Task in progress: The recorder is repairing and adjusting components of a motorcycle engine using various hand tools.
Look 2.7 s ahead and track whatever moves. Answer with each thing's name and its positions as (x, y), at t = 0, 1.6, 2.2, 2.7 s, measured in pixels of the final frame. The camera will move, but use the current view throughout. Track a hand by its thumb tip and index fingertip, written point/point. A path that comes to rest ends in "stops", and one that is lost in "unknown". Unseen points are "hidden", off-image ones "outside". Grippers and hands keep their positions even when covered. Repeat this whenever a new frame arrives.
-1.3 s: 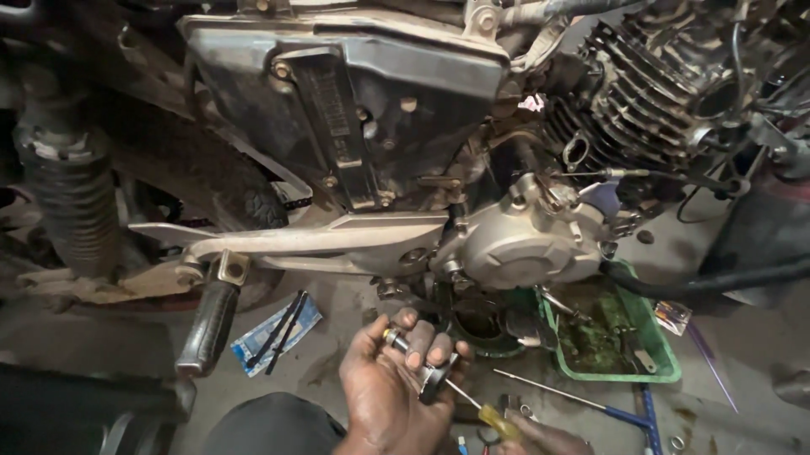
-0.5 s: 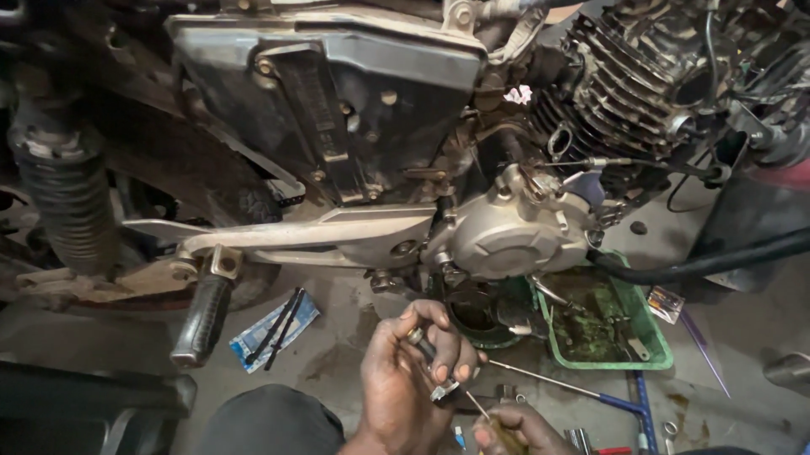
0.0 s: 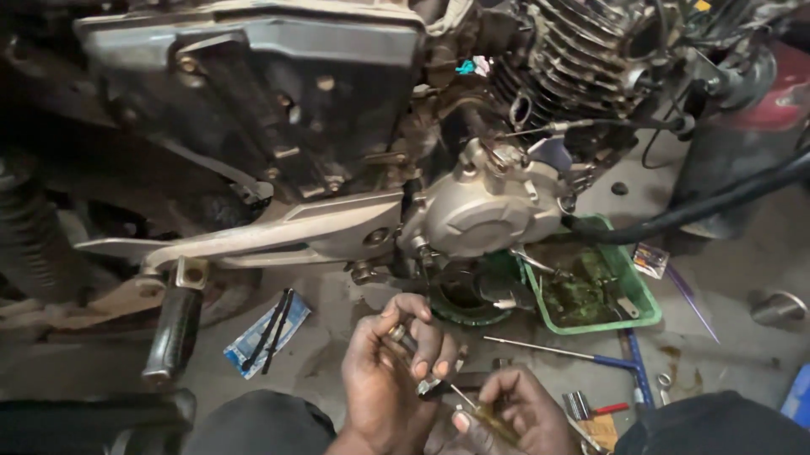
left hand: (389, 310)/(423, 317) (393, 329)/(408, 280) (393, 333)/(412, 285) (391, 324)/(415, 295)
right hand: (464, 422)/(477, 398) (472, 412)/(485, 386) stops

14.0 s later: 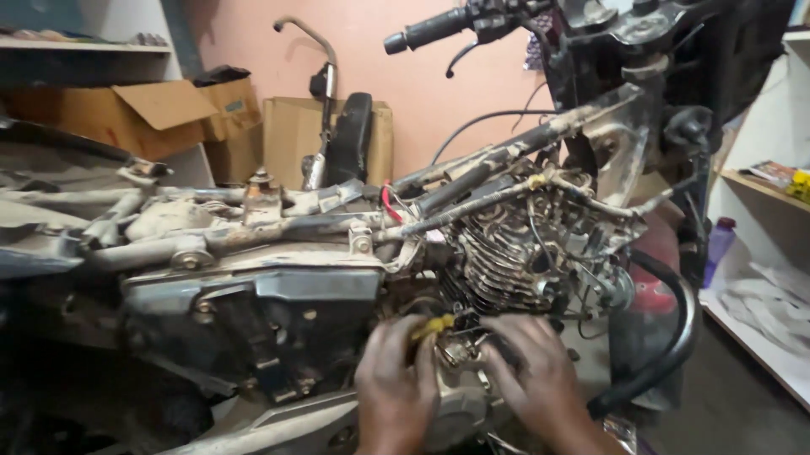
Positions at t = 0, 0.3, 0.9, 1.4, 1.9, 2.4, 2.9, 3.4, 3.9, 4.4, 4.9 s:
yellow-handled screwdriver: (438, 325) (414, 317) (431, 313) hidden hidden hidden hidden hidden hidden hidden hidden
left hand: (426, 339)/(417, 319) (407, 335)/(407, 309) (417, 343)/(408, 302) (418, 342)/(411, 302) (415, 306)/(423, 298) (433, 321)/(433, 310) (410, 297)/(426, 295) (416, 301)/(432, 320) (427, 313)/(438, 327) (433, 351)/(418, 315) (428, 335)/(421, 301)
right hand: (480, 344)/(479, 319) (475, 312)/(471, 280) (475, 299)/(456, 288) (475, 306)/(458, 289) (483, 304)/(463, 288) (492, 303)/(464, 289) (490, 301)/(459, 290) (491, 301)/(457, 292) (473, 313)/(457, 296) (499, 305)/(456, 292) (484, 296)/(458, 289)

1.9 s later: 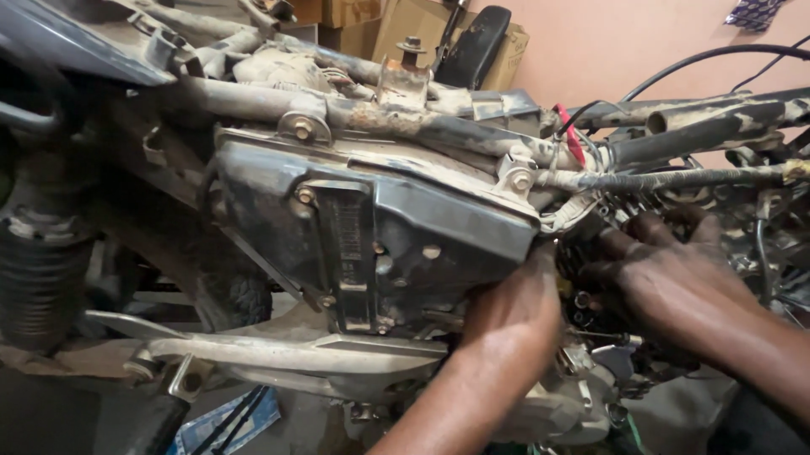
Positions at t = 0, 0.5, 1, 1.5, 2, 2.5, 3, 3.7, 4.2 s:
left hand: (540, 274)/(543, 267) (549, 298)/(546, 283) (545, 262)/(552, 265) (550, 269)/(553, 297) (546, 285)/(550, 306) (543, 333)/(539, 285) (541, 312)/(547, 270) (545, 328)/(551, 290) (556, 262)/(560, 282)
right hand: (618, 300)/(590, 271) (631, 303)/(591, 272) (629, 300)/(584, 272) (631, 300)/(582, 273) (602, 306)/(582, 278) (639, 308)/(581, 272) (624, 291)/(584, 269) (608, 298)/(586, 271) (602, 303)/(591, 275)

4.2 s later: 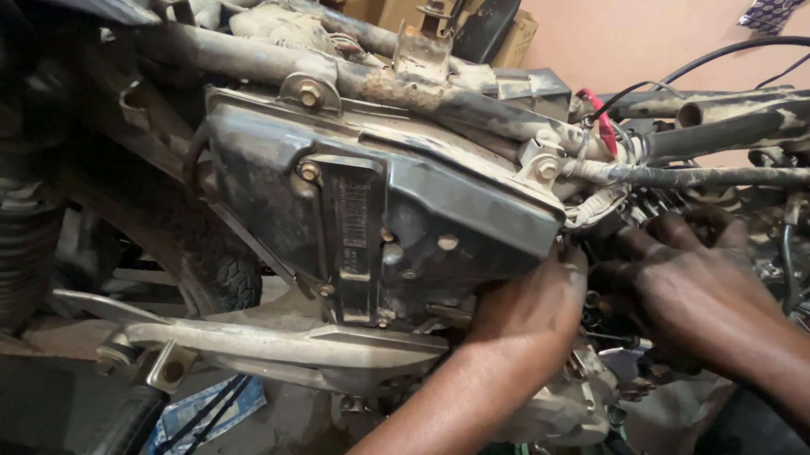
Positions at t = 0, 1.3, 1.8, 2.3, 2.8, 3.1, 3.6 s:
left hand: (572, 261)/(571, 282) (570, 271)/(564, 302) (556, 302)/(554, 299) (557, 291)/(561, 296) (564, 309)/(556, 292) (581, 305)/(555, 304) (598, 302)/(580, 255)
right hand: (612, 307)/(602, 276) (622, 306)/(600, 268) (627, 305)/(604, 273) (623, 301)/(594, 273) (643, 305)/(599, 268) (633, 293)/(594, 263) (645, 288)/(619, 263)

